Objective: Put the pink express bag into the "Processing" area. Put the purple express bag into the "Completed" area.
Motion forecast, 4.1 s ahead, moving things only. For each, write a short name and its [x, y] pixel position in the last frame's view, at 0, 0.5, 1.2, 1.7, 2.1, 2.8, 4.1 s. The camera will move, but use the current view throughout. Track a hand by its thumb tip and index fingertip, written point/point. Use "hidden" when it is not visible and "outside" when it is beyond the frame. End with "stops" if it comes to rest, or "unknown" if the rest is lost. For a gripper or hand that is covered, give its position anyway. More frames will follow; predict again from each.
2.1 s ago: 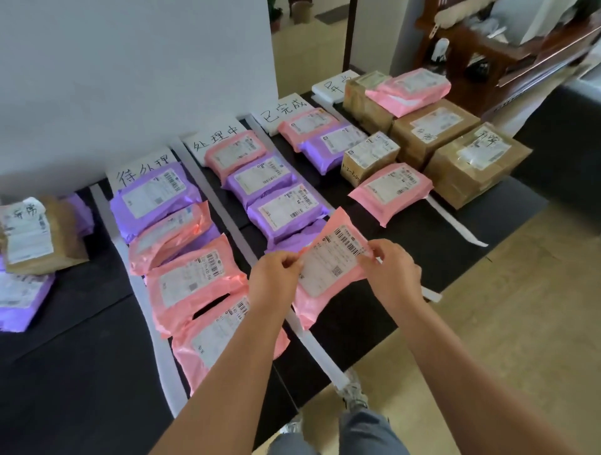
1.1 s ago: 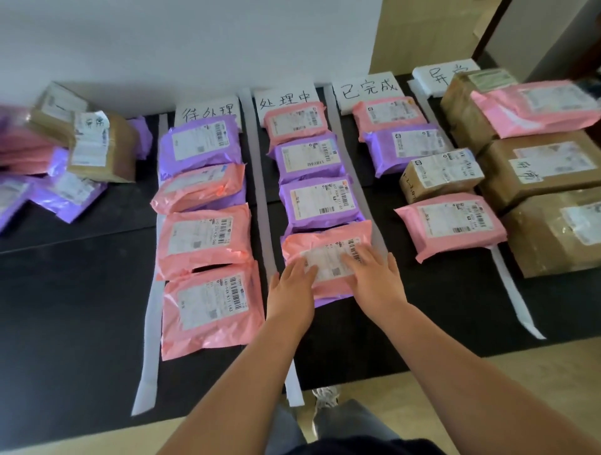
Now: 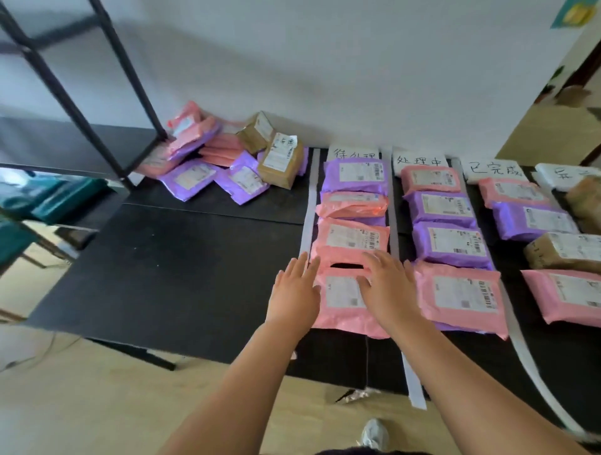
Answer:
purple express bag with red writing: [244, 180] [244, 180] [244, 180] [244, 180] [240, 182] [235, 209] [222, 248]
left hand: [315, 280]/[314, 248] [165, 298]/[160, 267] [163, 224]/[163, 203] [191, 202]/[198, 187] [195, 202]/[205, 189] [205, 215]/[220, 200] [187, 240]/[200, 232]
right hand: [359, 275]/[361, 250] [207, 294]/[217, 266] [205, 222]/[214, 208] [226, 203]/[235, 194] [226, 213]/[237, 193] [242, 228]/[241, 228] [226, 250]/[238, 238]

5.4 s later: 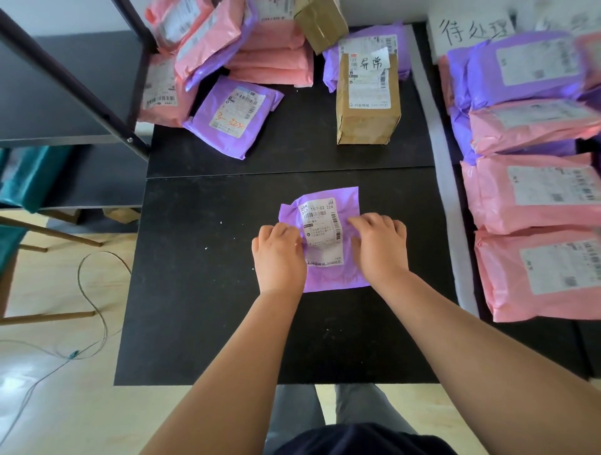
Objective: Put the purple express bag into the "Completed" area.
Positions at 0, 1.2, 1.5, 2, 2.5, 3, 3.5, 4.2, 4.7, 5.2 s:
purple express bag with red writing: [323, 239] [329, 150] [329, 97] hidden hidden hidden hidden [591, 409] outside outside
left hand: [291, 245]/[294, 249] [239, 137]/[242, 119] [226, 98]/[224, 41] unknown
right hand: [353, 236]/[350, 216] [405, 120]/[403, 111] [475, 46]/[469, 29] unknown

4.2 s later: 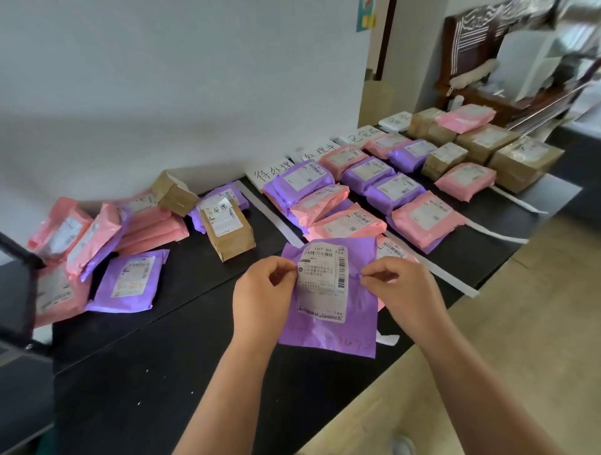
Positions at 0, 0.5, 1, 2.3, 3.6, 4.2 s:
purple express bag with red writing: [330, 295] [483, 251] [495, 228] [534, 190] [525, 192] [539, 191]
left hand: [292, 271]/[300, 266] [422, 239]/[432, 238] [449, 220]/[456, 219] [499, 185]/[498, 188] [504, 212]/[488, 200] [454, 219]/[436, 203]
right hand: [362, 279]/[359, 275] [481, 256]/[481, 250] [497, 243]/[501, 242] [534, 207]/[535, 209] [523, 207]/[516, 191] [475, 206]/[465, 187]

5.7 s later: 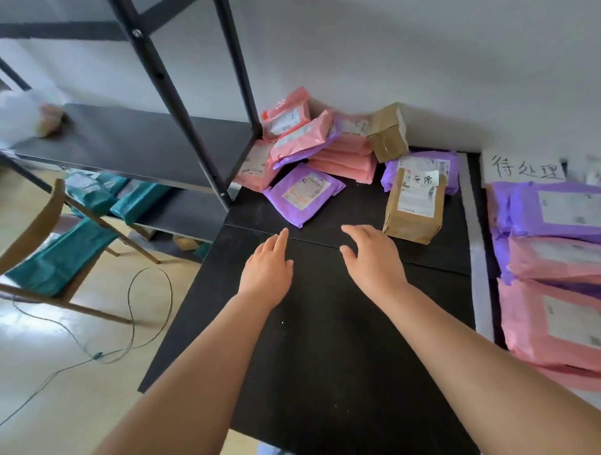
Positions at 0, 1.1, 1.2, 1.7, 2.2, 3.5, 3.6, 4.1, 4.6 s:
purple express bag marked 3-3230: [303, 193] [299, 205] [298, 210] [308, 238] [336, 219] [308, 164] [307, 170] [320, 191] [314, 213]
left hand: [289, 257]/[281, 224] [273, 214]/[281, 205] [273, 218]/[282, 211] [287, 250]/[281, 236] [317, 212]/[309, 230] [229, 159]/[233, 176] [228, 163]/[230, 172] [248, 179]/[256, 182] [245, 177]/[247, 186]
right hand: [343, 246]/[344, 224] [304, 228]/[311, 218] [307, 230]/[314, 225] [326, 254]/[327, 257] [363, 257]/[369, 254] [367, 181]/[370, 195] [367, 186]/[368, 198] [351, 165]/[388, 182] [360, 183]/[372, 200]

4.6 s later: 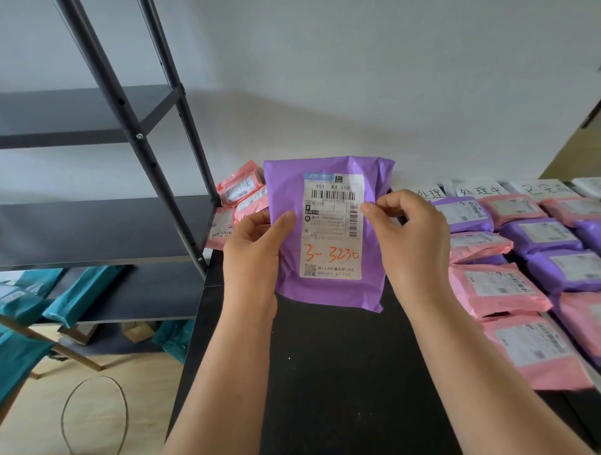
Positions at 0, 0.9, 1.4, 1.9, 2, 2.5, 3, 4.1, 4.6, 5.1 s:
purple express bag marked 3-3230: [328, 232] [317, 219] [331, 232] [370, 252] [385, 263] [489, 331] outside outside outside [589, 391]
left hand: [290, 213]/[286, 221] [276, 204]/[284, 218] [292, 212]/[299, 222] [325, 232]/[338, 238] [344, 239]/[356, 246] [486, 296]/[488, 296] outside outside outside outside
right hand: [362, 202]/[372, 209] [372, 210]/[375, 211] [369, 224]/[378, 226] [420, 246]/[422, 247] [439, 257]/[444, 251] [594, 343]/[597, 350] outside outside outside outside

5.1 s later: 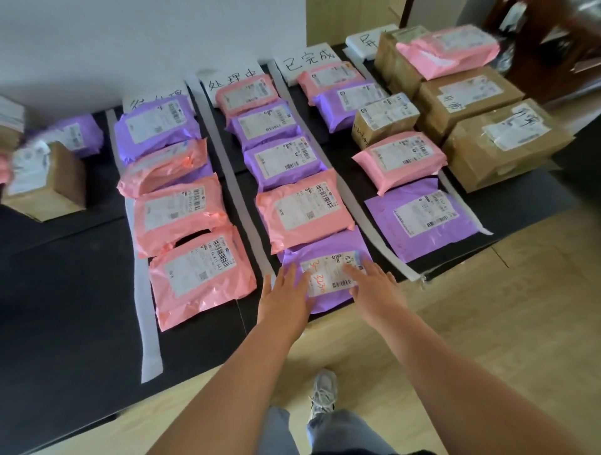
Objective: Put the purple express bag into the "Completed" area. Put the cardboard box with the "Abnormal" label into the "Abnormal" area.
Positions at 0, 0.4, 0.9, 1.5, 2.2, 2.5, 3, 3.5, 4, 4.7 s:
purple express bag marked 3-3230: [328, 270] [328, 269] [359, 257] [359, 257] hidden hidden hidden hidden hidden hidden
cardboard box with Abnormal label: [43, 180] [43, 180] [43, 180] [43, 180] [43, 180] [43, 180] [46, 178] [12, 191] outside outside
left hand: [312, 293]/[306, 264] [294, 285]/[285, 253] [193, 300]/[178, 266] outside outside outside [2, 198]/[8, 194] outside outside outside
right hand: [354, 286]/[344, 259] [348, 275]/[353, 252] [262, 276]/[269, 256] outside/[8, 344] outside outside/[7, 194] [30, 182]/[58, 184] [5, 197]/[25, 192] outside outside

